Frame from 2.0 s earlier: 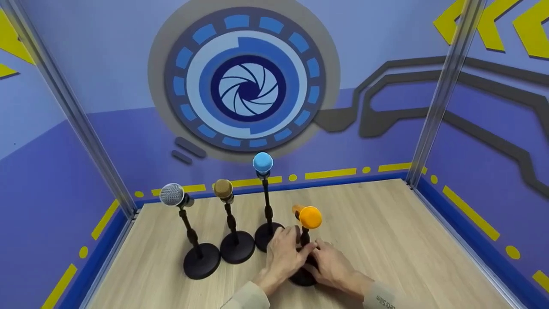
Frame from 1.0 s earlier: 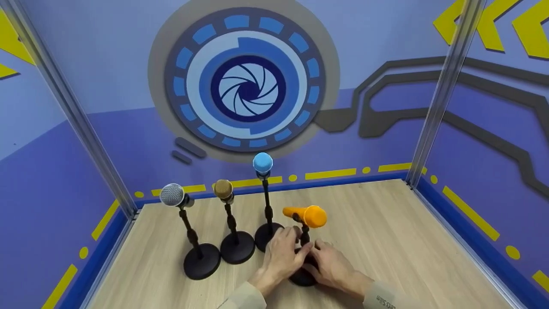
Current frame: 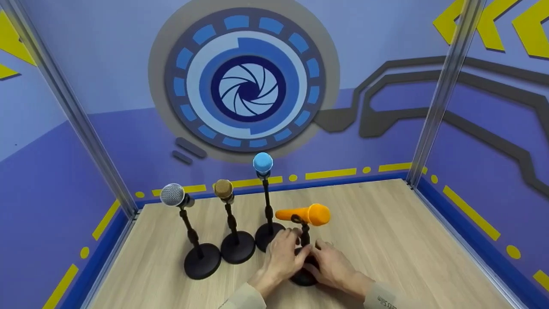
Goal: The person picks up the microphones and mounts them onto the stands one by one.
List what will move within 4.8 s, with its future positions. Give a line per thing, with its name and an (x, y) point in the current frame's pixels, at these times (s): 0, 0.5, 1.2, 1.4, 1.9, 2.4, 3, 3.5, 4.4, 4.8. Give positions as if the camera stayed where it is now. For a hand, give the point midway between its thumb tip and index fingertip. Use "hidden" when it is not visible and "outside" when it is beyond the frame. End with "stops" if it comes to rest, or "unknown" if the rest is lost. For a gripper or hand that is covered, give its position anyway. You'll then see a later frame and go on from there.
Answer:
left hand: (310, 243) (307, 246) (307, 255) (307, 256) (308, 256) (308, 256) (307, 257) (308, 255) (308, 249) (309, 242)
right hand: (306, 259) (310, 260) (312, 241) (309, 240) (305, 241) (305, 241) (305, 240) (305, 240) (309, 240) (314, 246)

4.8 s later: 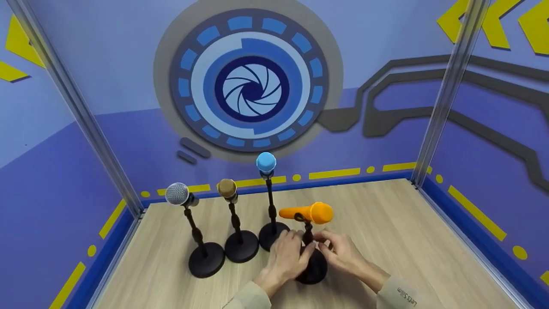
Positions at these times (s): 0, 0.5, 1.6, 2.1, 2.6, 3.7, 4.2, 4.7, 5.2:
orange microphone: (310, 213) (310, 213) (310, 212) (312, 188) stops
left hand: (313, 242) (313, 239) (313, 230) (317, 209) stops
right hand: (317, 245) (314, 263) (309, 239) stops

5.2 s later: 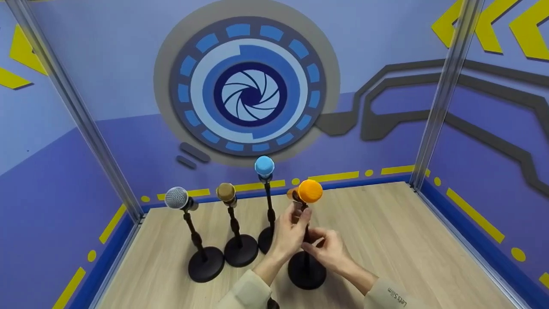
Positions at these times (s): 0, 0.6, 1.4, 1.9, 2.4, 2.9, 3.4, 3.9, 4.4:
left hand: (313, 212) (314, 214) (313, 216) (313, 216) (315, 216) (308, 237) (303, 253) (304, 262) (305, 261)
right hand: (303, 242) (302, 244) (304, 246) (304, 247) (311, 251) (312, 251) (308, 257) (311, 265) (312, 267)

